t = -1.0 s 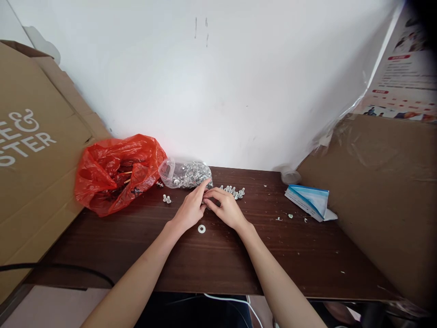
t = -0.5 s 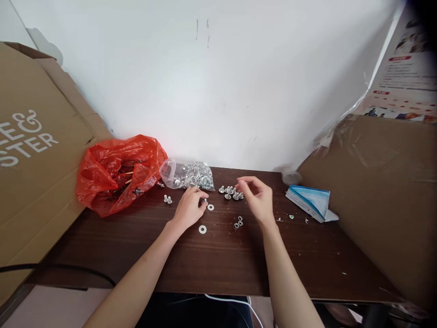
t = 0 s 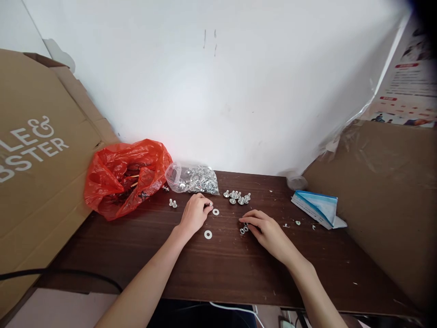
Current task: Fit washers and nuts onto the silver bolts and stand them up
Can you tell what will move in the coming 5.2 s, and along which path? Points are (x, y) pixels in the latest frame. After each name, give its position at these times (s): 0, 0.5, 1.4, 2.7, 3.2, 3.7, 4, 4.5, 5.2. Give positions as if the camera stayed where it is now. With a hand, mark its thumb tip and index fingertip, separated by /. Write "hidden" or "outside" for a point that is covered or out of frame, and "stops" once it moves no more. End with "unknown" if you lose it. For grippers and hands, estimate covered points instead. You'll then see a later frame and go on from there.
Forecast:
small silver nut: (245, 225) (219, 198) (212, 202) stops
right hand: (249, 223)/(239, 222) (223, 199)/(219, 199) (216, 203)/(211, 201) (214, 202)/(208, 203) (214, 203)/(210, 204) stops

